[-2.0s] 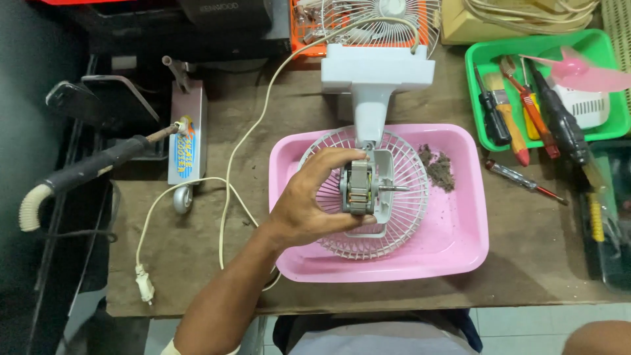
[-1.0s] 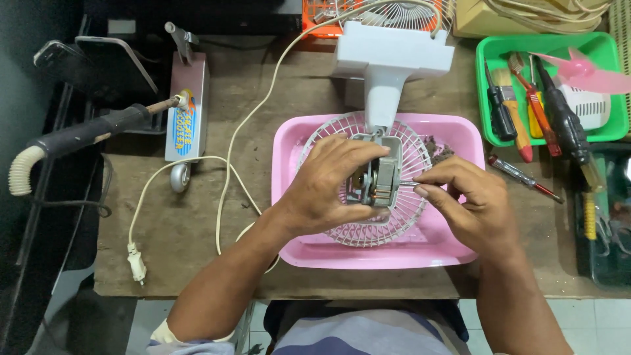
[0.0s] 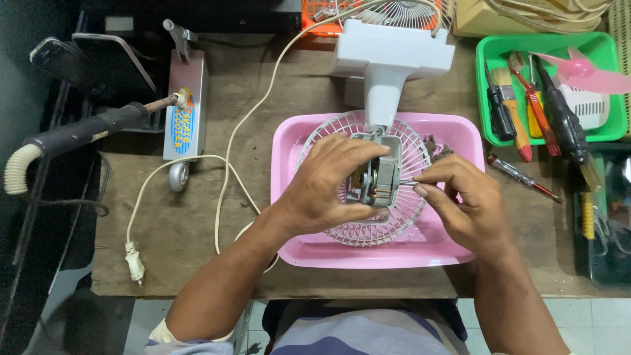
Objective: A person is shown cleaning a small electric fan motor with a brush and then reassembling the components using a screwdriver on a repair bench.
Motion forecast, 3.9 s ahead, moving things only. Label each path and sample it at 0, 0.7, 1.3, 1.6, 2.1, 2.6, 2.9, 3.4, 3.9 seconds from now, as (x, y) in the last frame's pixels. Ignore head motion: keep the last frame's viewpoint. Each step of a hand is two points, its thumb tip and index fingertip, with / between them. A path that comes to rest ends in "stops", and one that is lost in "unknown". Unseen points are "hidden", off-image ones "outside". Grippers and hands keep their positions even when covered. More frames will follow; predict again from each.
grey metal fan motor with shaft: (382, 181) (383, 183) (372, 182) (372, 183) (371, 183) (372, 183) (371, 183) (370, 181) (364, 179)
left hand: (385, 216)/(386, 151) (385, 215)/(386, 151) (376, 213)/(380, 155) (375, 212)/(381, 156) (376, 213)/(379, 155) (374, 212)/(380, 156) (375, 213)/(381, 157) (376, 211)/(381, 154) (365, 213)/(378, 150)
right hand: (416, 186)/(417, 182) (412, 186)/(409, 184) (414, 186)/(409, 190) (413, 189)/(409, 182) (411, 190)/(407, 177) (413, 188)/(408, 181) (411, 190)/(407, 178) (409, 192)/(409, 181) (395, 192)/(415, 195)

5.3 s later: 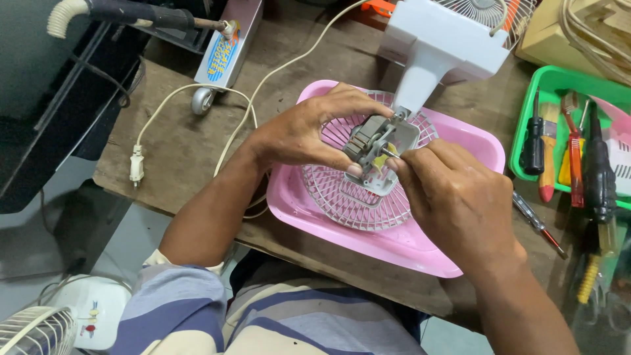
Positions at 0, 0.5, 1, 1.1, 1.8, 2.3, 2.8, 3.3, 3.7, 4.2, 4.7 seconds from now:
grey metal fan motor with shaft: (368, 141) (369, 139) (373, 149) (380, 145) (376, 139) stops
left hand: (357, 175)/(390, 117) (359, 176)/(392, 115) (378, 182)/(356, 138) (381, 178)/(359, 134) (377, 169)/(362, 128) (366, 170)/(361, 128) stops
right hand: (400, 156)/(418, 177) (398, 155)/(412, 168) (407, 162)/(416, 170) (412, 159)/(423, 172) (407, 163)/(412, 172) stops

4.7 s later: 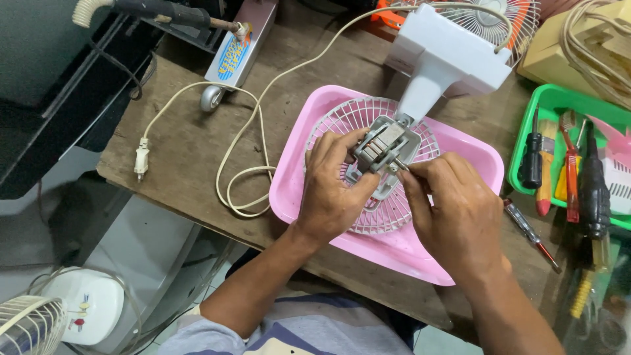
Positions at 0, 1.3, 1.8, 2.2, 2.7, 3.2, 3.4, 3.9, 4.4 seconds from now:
grey metal fan motor with shaft: (382, 146) (379, 155) (382, 157) (383, 157) (383, 156) (382, 157) (388, 158) stops
left hand: (370, 174)/(366, 132) (381, 179)/(368, 135) (382, 182)/(373, 135) (381, 182)/(374, 135) (382, 182)/(373, 134) (386, 183)/(374, 133) (386, 199)/(382, 130) (370, 188)/(401, 134) (370, 189)/(398, 139)
right hand: (405, 171)/(417, 176) (402, 172)/(412, 182) (402, 182)/(409, 191) (398, 180)/(411, 190) (399, 180)/(411, 186) (405, 177)/(415, 186) (412, 176)/(417, 180) stops

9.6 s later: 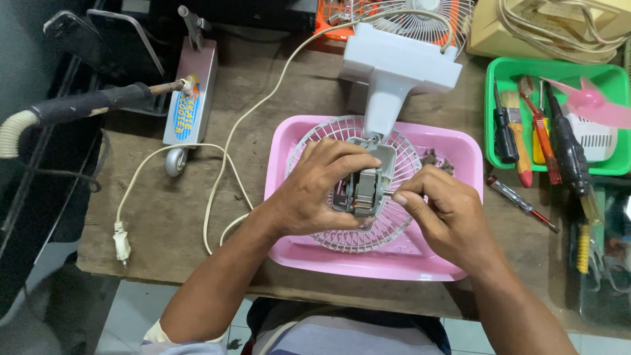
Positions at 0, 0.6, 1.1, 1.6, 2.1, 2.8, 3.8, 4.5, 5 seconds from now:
left hand: (370, 221)/(380, 163) (371, 222)/(378, 164) (368, 220)/(377, 162) (369, 220)/(378, 164) (370, 219)/(377, 161) (368, 224)/(375, 158) (370, 220)/(378, 164) (370, 224)/(379, 163) (369, 237)/(373, 164)
right hand: (396, 192)/(393, 199) (398, 192)/(393, 201) (400, 200)/(403, 187) (398, 192)/(393, 202) (398, 192)/(389, 196) (401, 199)/(406, 179) (397, 196)/(394, 198) (395, 204)/(392, 190) (401, 199)/(392, 199)

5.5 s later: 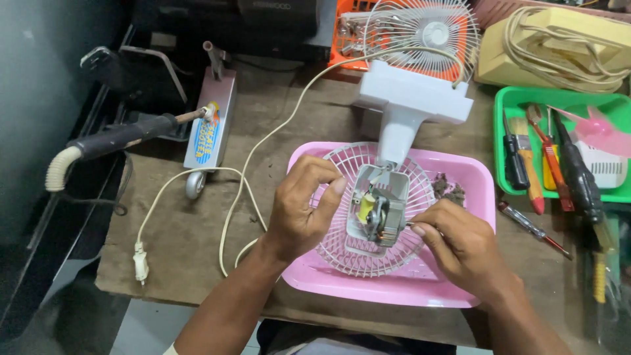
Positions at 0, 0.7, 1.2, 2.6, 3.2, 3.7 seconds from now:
left hand: (342, 181)/(340, 186) (315, 165)/(307, 197) (307, 165)/(315, 177) (447, 320)/(476, 281) (379, 262)/(398, 188) (375, 251)/(394, 191)
right hand: (417, 228)/(413, 226) (432, 219)/(423, 208) (454, 211)/(461, 202) outside/(462, 244) (547, 192)/(556, 176) (554, 203)/(565, 188)

